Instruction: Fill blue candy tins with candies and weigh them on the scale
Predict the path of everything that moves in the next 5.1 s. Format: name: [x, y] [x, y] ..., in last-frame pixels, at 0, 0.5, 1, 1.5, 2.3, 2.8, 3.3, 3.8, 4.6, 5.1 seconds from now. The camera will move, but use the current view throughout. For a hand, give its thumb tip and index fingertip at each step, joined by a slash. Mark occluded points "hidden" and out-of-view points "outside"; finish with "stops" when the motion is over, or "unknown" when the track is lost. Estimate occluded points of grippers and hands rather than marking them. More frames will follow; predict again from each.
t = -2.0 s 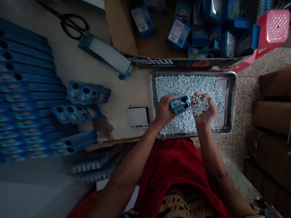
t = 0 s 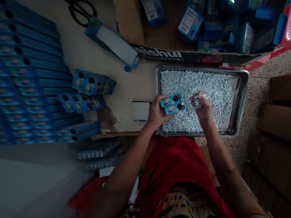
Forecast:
pair of blue candy tins: [172, 104] [177, 110] [177, 106] [176, 114] [180, 116] [181, 108] [158, 108] [156, 101] [156, 99] [138, 90]
left hand: [175, 112]/[168, 98] [177, 117]/[176, 103] [185, 116]/[178, 100] [181, 123]/[175, 107] [181, 125]/[179, 111] [189, 120]/[179, 101] [165, 114]/[156, 99] [163, 111]/[154, 92] [160, 109]/[151, 92] [144, 96]/[127, 82]
right hand: [197, 94]/[197, 95] [209, 86]/[193, 95] [210, 106]/[204, 106] [184, 94]/[187, 87] [198, 100]/[192, 111] [223, 104]/[222, 106] [213, 108]/[213, 110] [216, 96]/[213, 105] [145, 52]/[154, 79] [182, 60]/[182, 77]

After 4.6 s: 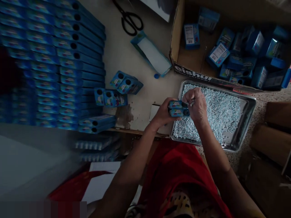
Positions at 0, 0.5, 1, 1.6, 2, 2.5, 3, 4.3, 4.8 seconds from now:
pair of blue candy tins: [178, 108] [163, 97] [152, 83] stops
blue candy tin: hidden hidden hidden [211, 44] [192, 44] [197, 97] [208, 116] [183, 119] [201, 115]
blue candy tin: hidden hidden hidden [254, 44] [264, 42] [223, 107] [240, 133] [187, 126] [204, 122]
left hand: [183, 119]/[176, 102] [170, 104]/[158, 90] [172, 88]/[162, 82] [213, 49]/[216, 37] [191, 35]/[188, 36] [192, 93]/[192, 92] [213, 124]/[206, 115] [189, 127]/[184, 117] [204, 126]/[202, 112]
right hand: [200, 84]/[193, 98] [213, 86]/[208, 97] [218, 120]/[217, 120] [247, 61]/[256, 46] [270, 42]/[271, 40] [232, 110]/[230, 110] [240, 145]/[238, 133] [220, 133]/[222, 129] [216, 119]/[213, 112]

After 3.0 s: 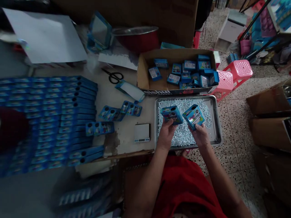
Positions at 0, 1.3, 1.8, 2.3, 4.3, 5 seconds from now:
blue candy tin: [172, 115] [159, 127] [174, 119] [166, 117] [180, 114] [172, 120]
blue candy tin: [194, 117] [164, 131] [178, 124] [170, 121] [181, 120] [174, 126]
left hand: [175, 119]/[173, 116] [164, 131]/[160, 126] [177, 126]/[176, 117] [173, 126]/[164, 114] [179, 125]/[177, 111] [173, 130]/[170, 118]
right hand: [194, 124]/[196, 119] [197, 130]/[200, 127] [188, 119]/[187, 115] [188, 110]/[187, 111] unknown

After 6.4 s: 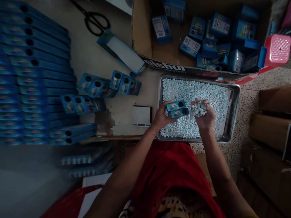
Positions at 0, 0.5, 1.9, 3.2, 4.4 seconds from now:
blue candy tin: [176, 106] [178, 112] [180, 114] [177, 111] [106, 95]
blue candy tin: [180, 113] [179, 120] [180, 121] [180, 117] [116, 97]
left hand: [178, 118]/[173, 104] [175, 124]/[176, 108] [179, 125]/[178, 110] [180, 122]/[175, 107] unknown
right hand: [207, 104]/[203, 104] [203, 97]/[189, 103] [205, 102]/[194, 109] [212, 102]/[209, 111] [217, 65]/[220, 62]

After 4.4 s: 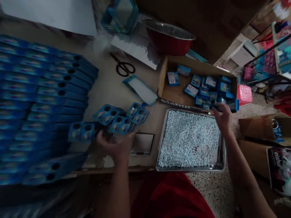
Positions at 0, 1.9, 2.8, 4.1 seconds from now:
pair of blue candy tins: hidden [175, 142] [193, 138] [182, 138]
right hand: [211, 109]/[213, 106] [179, 154]/[184, 139] [199, 125]/[193, 126] [209, 141]/[196, 142]

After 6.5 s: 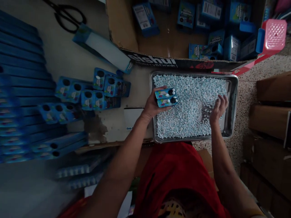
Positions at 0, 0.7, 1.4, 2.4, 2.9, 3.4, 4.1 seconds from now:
pair of blue candy tins: [166, 97] [188, 106] [177, 112] [172, 111] [172, 111] [173, 111] [176, 110]
left hand: [173, 109]/[165, 90] [189, 118]/[189, 99] [179, 122]/[176, 106] [178, 119]/[168, 104] [178, 121]/[170, 104] [176, 120]/[171, 104] [182, 120]/[173, 104]
right hand: [218, 98]/[216, 94] [204, 91]/[197, 91] [215, 94]/[199, 99] [185, 109]/[188, 103] [209, 96]/[202, 102] [190, 86]/[187, 101] [209, 101]/[209, 106]

